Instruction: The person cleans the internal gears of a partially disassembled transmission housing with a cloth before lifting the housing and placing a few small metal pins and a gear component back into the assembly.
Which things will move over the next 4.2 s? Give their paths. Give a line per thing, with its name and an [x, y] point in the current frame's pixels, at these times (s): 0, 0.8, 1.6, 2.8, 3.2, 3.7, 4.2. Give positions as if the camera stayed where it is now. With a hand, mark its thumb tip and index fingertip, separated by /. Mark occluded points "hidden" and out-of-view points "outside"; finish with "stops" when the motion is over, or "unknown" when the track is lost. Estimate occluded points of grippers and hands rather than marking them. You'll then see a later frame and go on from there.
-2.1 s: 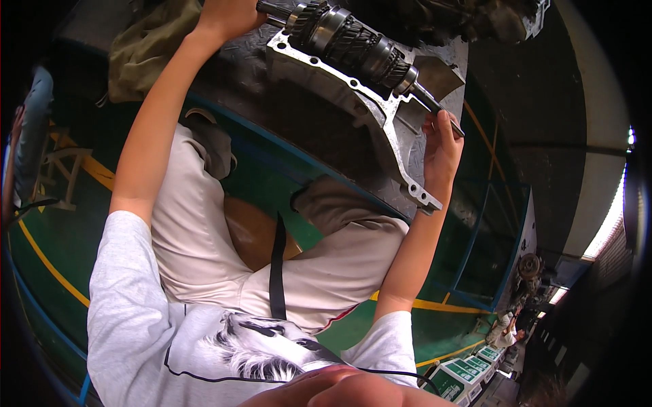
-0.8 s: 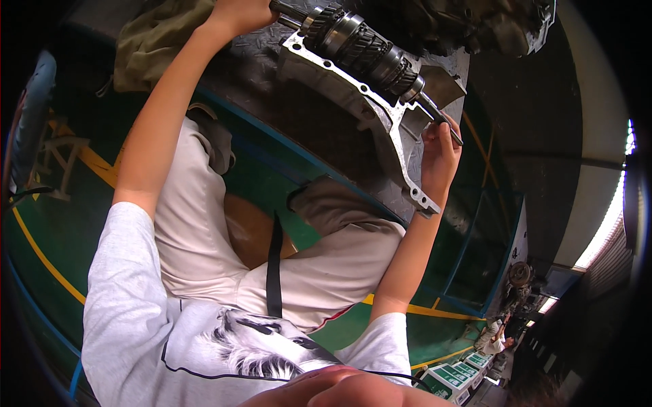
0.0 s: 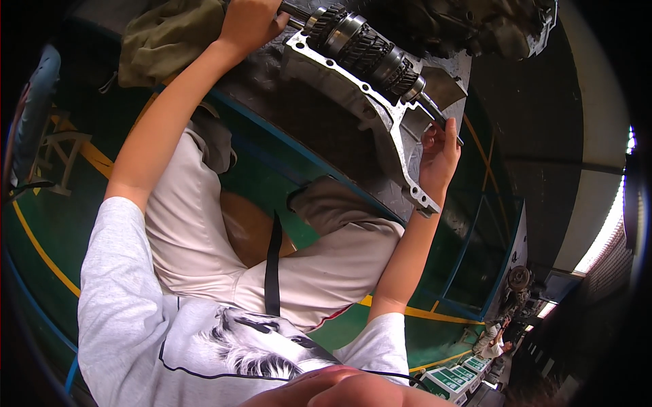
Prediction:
left hand: [280, 14]/outside [275, 7]/[269, 5] [277, 8]/[271, 6] [276, 9]/outside [265, 14]/[269, 7] [279, 1]/[273, 0] [264, 19]/[267, 12]
right hand: [456, 121]/[439, 123] [446, 125]/[442, 124] [449, 125]/[441, 127] [449, 118]/[441, 120] [446, 119]/[439, 119] [444, 113]/[431, 119] [441, 117]/[433, 116]

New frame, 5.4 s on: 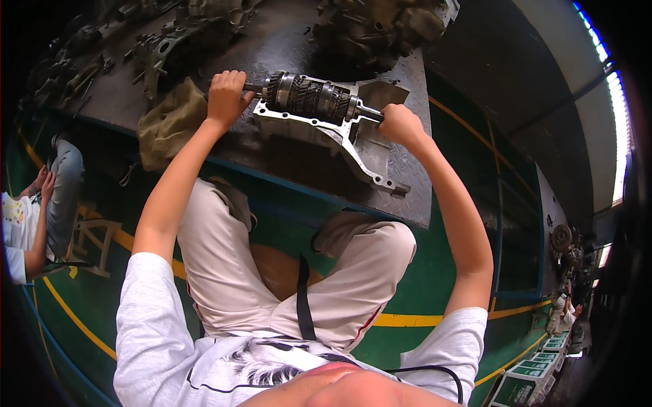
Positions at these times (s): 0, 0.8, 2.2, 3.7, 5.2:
left hand: [249, 89]/[244, 82] [245, 95]/[241, 86] [238, 85]/[234, 82] [241, 83]/[238, 82] [237, 93]/[235, 92]
right hand: [383, 128]/[385, 124] [386, 121]/[386, 113] [384, 121]/[383, 120] [388, 110]/[387, 114] [388, 122]/[386, 118]

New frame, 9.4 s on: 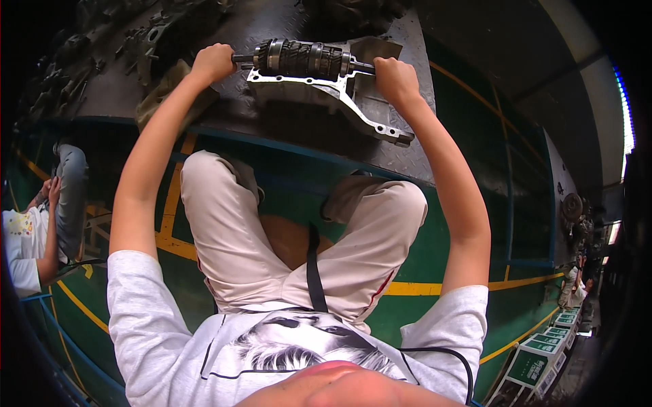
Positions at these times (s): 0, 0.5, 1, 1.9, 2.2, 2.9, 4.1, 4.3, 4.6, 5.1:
left hand: [233, 62]/[229, 60] [234, 65]/[229, 63] [230, 66]/[225, 64] [235, 57]/[230, 57] [233, 58]/[228, 58] [234, 56]/[230, 57] [228, 72]/[227, 69] [233, 61]/[231, 57] [234, 58]/[231, 56] [225, 77]/[220, 75]
right hand: [384, 71]/[382, 74] [384, 72]/[383, 74] [384, 72]/[383, 74] [384, 74]/[383, 75] [383, 78]/[384, 77] [381, 90]/[390, 87] [386, 76]/[386, 72] [385, 80]/[385, 76] [383, 87]/[386, 81] [388, 68]/[387, 72]

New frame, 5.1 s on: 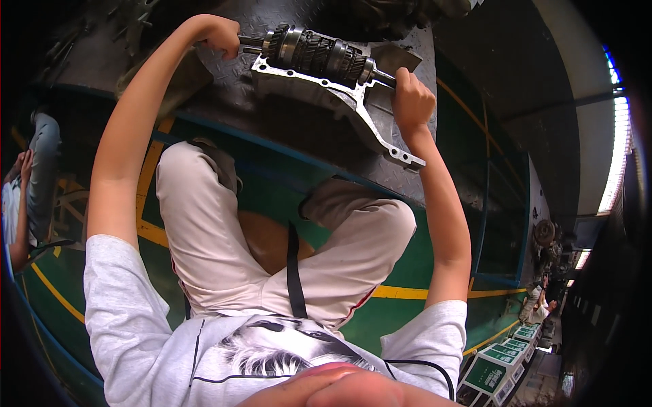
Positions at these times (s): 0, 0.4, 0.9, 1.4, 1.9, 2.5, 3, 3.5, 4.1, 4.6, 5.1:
left hand: [223, 55]/[218, 51] [235, 39]/[233, 34] [236, 43]/[229, 37] [240, 47]/[250, 31] [272, 58]/[301, 24] [282, 55]/[306, 25] [267, 32]/[278, 10] [268, 45]/[289, 25] [273, 49]/[294, 23] [275, 29]/[286, 2] [264, 55]/[304, 13]
right hand: [404, 80]/[403, 84] [397, 93]/[400, 90] [398, 89]/[401, 84] [411, 98]/[414, 78] [316, 259]/[310, 242] [284, 241]/[288, 229] [287, 230]/[288, 217] stops

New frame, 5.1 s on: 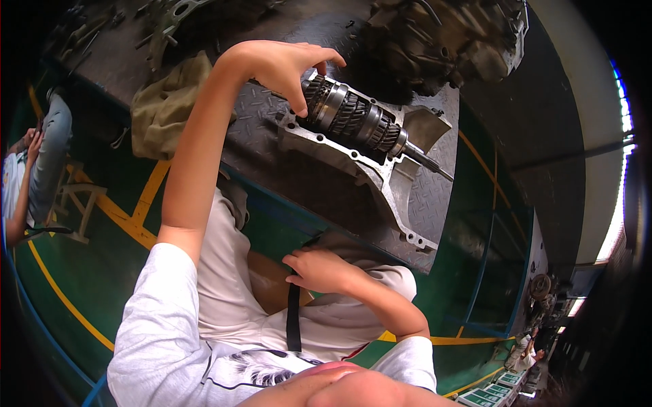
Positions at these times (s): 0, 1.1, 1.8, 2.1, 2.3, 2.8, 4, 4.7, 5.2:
left hand: [294, 109]/[340, 64] [326, 123]/[357, 79] [308, 118]/[352, 75] [315, 121]/[358, 77] [312, 121]/[353, 78] [368, 36]/[386, 41] [359, 277]/[371, 231] [328, 271]/[326, 209] [346, 276]/[337, 214]

